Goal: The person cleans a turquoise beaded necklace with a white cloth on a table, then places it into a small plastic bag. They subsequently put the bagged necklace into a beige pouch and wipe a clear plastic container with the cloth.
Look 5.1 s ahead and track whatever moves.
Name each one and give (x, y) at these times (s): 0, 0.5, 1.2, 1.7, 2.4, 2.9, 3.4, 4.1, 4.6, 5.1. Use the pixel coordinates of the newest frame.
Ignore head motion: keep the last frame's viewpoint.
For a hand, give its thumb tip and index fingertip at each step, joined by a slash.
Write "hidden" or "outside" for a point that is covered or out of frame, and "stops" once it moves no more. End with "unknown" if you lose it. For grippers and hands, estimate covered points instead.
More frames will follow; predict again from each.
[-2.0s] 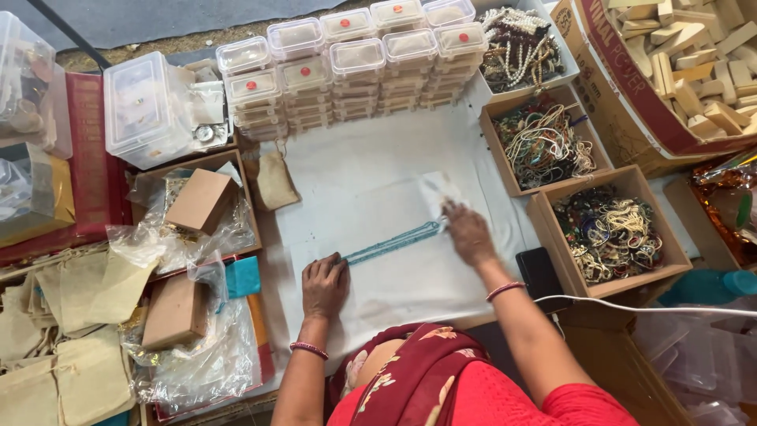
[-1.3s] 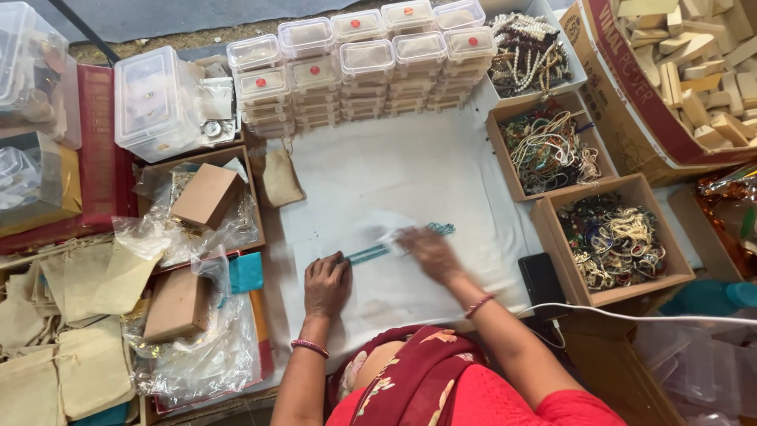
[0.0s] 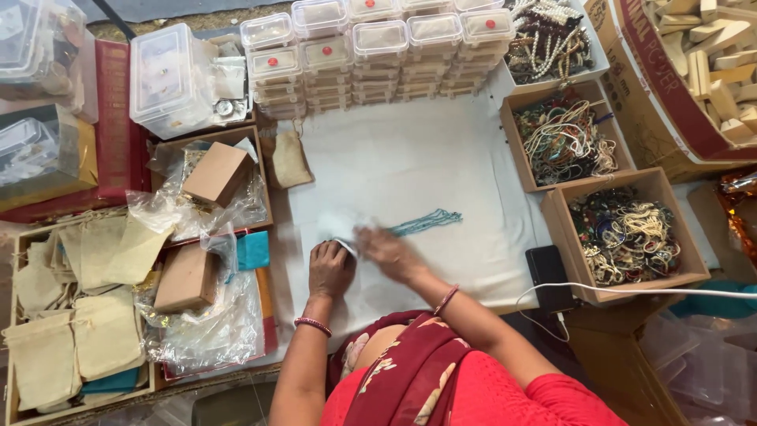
white cloth: (345, 230) (477, 178) (488, 178) (482, 180) (482, 180) (482, 180) (462, 179) (459, 182) (417, 209) (356, 223)
right hand: (379, 246)/(356, 235) (500, 204)/(482, 185) (480, 212)/(476, 206) (454, 215)/(455, 215) (461, 218)/(460, 215) (458, 222)/(456, 216) (457, 198)/(452, 191) (473, 203)/(467, 193) (449, 230)/(430, 221) (391, 238)/(368, 232)

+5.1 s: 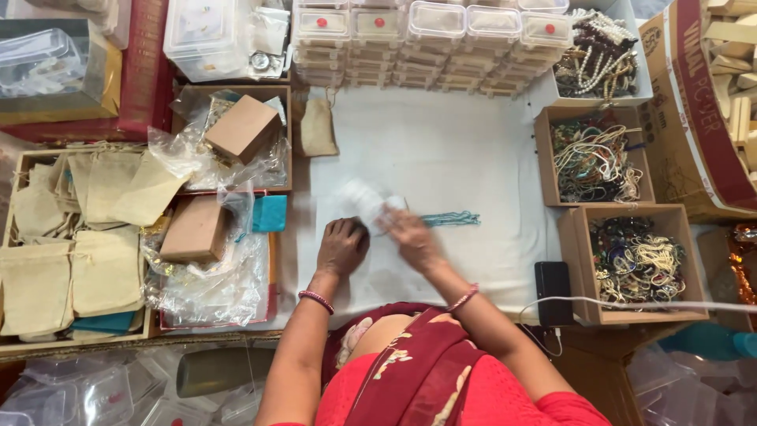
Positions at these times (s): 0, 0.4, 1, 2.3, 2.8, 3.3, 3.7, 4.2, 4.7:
turquoise beaded necklace: (434, 219) (422, 224) (431, 226) (383, 223) (409, 215) (433, 200) (449, 201) (453, 208) (451, 208)
white cloth: (371, 205) (483, 192) (516, 214) stops
left hand: (366, 236)/(364, 230) (366, 235)/(367, 229) (367, 234)/(363, 231) (372, 215)/(378, 205) (386, 213)/(396, 210) (378, 218)/(380, 230) (377, 220)/(379, 234) (376, 228)/(377, 239) (374, 198)/(384, 208)
right hand: (402, 227)/(380, 216) (504, 213)/(486, 201) (378, 229)/(370, 223) (381, 221)/(379, 227) (413, 193)/(409, 200) (486, 182)/(489, 186) (402, 231)/(397, 194) (386, 237)/(387, 233) (396, 208)/(393, 212)

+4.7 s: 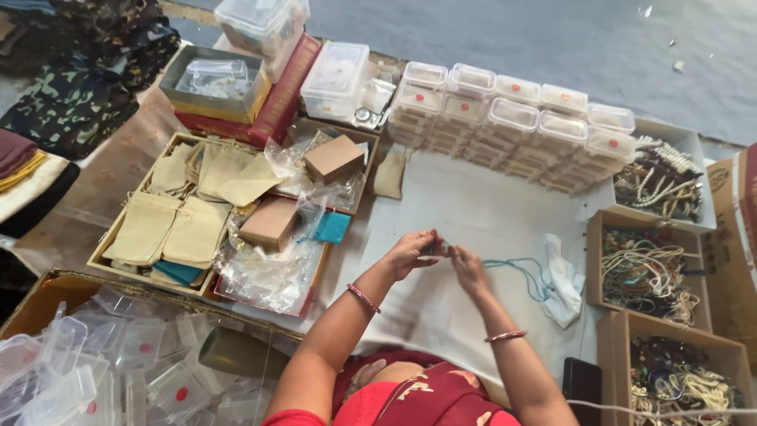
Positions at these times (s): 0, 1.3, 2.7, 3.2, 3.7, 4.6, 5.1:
turquoise beaded necklace: (503, 263) (446, 244) (436, 229) (436, 234) (436, 243) (439, 259) (443, 260)
left hand: (435, 231)/(441, 243) (437, 234)/(440, 250) (435, 218)/(443, 219) (434, 222)/(444, 230) (426, 234)/(434, 237) (428, 252)/(428, 250) (425, 275)/(424, 271)
right hand: (449, 251)/(445, 255) (452, 235)/(453, 237) (443, 246)/(443, 243) (439, 246)/(439, 240) (425, 251)/(424, 231) (435, 263)/(432, 258) (431, 254)/(418, 256)

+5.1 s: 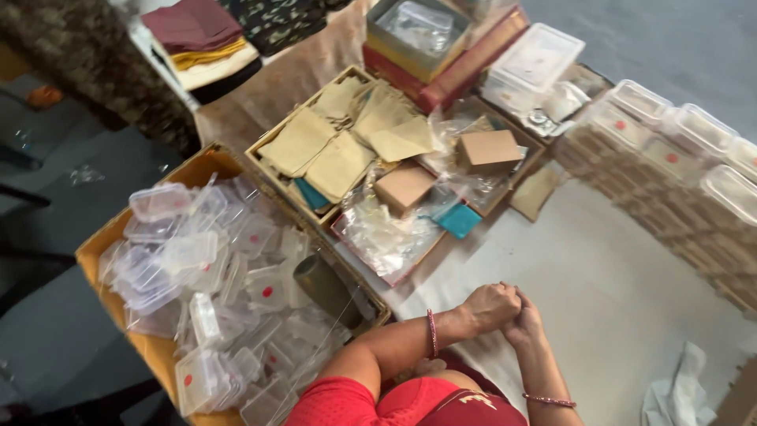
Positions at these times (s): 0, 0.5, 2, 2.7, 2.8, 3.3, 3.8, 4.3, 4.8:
turquoise beaded necklace: (527, 301) (529, 305) (459, 265) (430, 241) (432, 247) (520, 301) (549, 327) stops
small clear plastic bag: hidden hidden (404, 225) (401, 233) (406, 236) (510, 276) (554, 310) (552, 307) (542, 314)
left hand: (504, 305)/(505, 302) (453, 269)/(442, 262) (396, 233)/(395, 230) (387, 239)/(384, 235) (393, 237)/(391, 232) (505, 280)/(513, 264) (557, 307)/(546, 301) (555, 316)/(551, 297) (535, 322)/(552, 300)
right hand: (517, 288)/(502, 282) (539, 291)/(523, 288) (466, 248)/(450, 252) (431, 224)/(418, 232) (433, 228)/(420, 236) (523, 285)/(515, 285) (558, 310)/(554, 310) stops

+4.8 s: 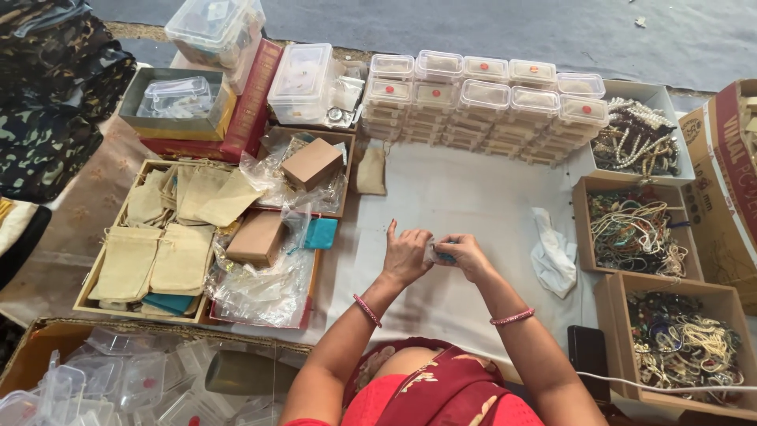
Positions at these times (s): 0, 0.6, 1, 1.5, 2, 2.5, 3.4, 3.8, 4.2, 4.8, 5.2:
turquoise beaded necklace: (445, 256) (427, 228) (422, 234) (424, 230) (421, 234) (411, 228) (415, 256) (427, 255) (436, 259) (429, 253) (431, 254)
small clear plastic bag: (431, 252) (422, 239) (422, 237) (420, 233) (421, 236) (411, 229) (415, 255) (429, 255) (436, 258) (430, 251) (431, 251)
left hand: (430, 262)/(429, 237) (436, 249)/(425, 229) (436, 243)/(423, 227) (432, 236)/(422, 227) (430, 234)/(423, 227) (431, 235)/(423, 219) (410, 263)/(410, 248) (418, 254)/(418, 252) (433, 253)/(431, 249) (427, 250)/(421, 248) (422, 253)/(418, 231)
right hand: (437, 242)/(438, 246) (425, 235)/(420, 229) (433, 238)/(417, 233) (427, 236)/(418, 229) (423, 234)/(421, 230) (411, 242)/(416, 233) (416, 267)/(419, 249) (427, 256)/(427, 248) (441, 255)/(440, 249) (449, 241)/(439, 246) (442, 247)/(440, 247)

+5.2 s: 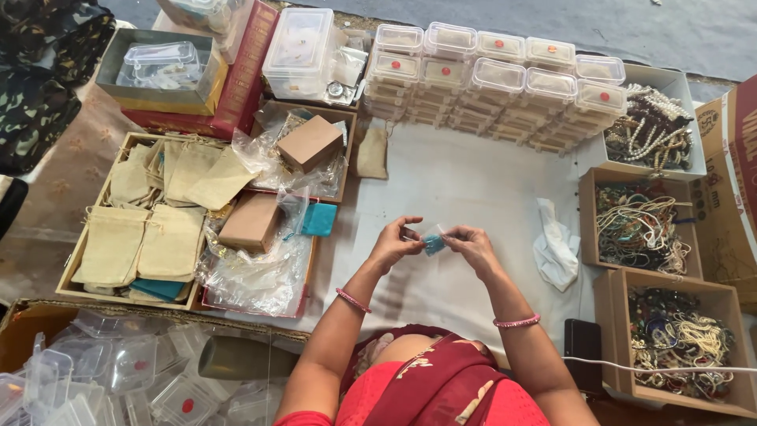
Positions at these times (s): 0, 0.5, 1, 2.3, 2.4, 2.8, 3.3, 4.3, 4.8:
turquoise beaded necklace: (433, 244) (435, 243) (435, 243) (431, 241) (432, 240) (436, 240) (471, 218) (436, 210) (432, 219)
small clear plastic bag: (433, 240) (435, 238) (436, 238) (433, 236) (434, 236) (438, 237) (471, 215) (435, 208) (430, 220)
left hand: (424, 243)/(421, 220) (422, 239)/(428, 221) (420, 236)/(417, 234) (416, 232)/(420, 223) (417, 233)/(420, 223) (427, 232)/(428, 222) (412, 237)/(407, 233) (272, 215)/(268, 210) (163, 190)/(159, 186)
right hand: (445, 237)/(442, 237) (447, 235)/(440, 235) (447, 235)/(444, 237) (448, 233)/(442, 233) (449, 232)/(443, 231) (452, 235)/(448, 233) (471, 224)/(473, 222) (447, 209)/(449, 206) (431, 233)/(435, 227)

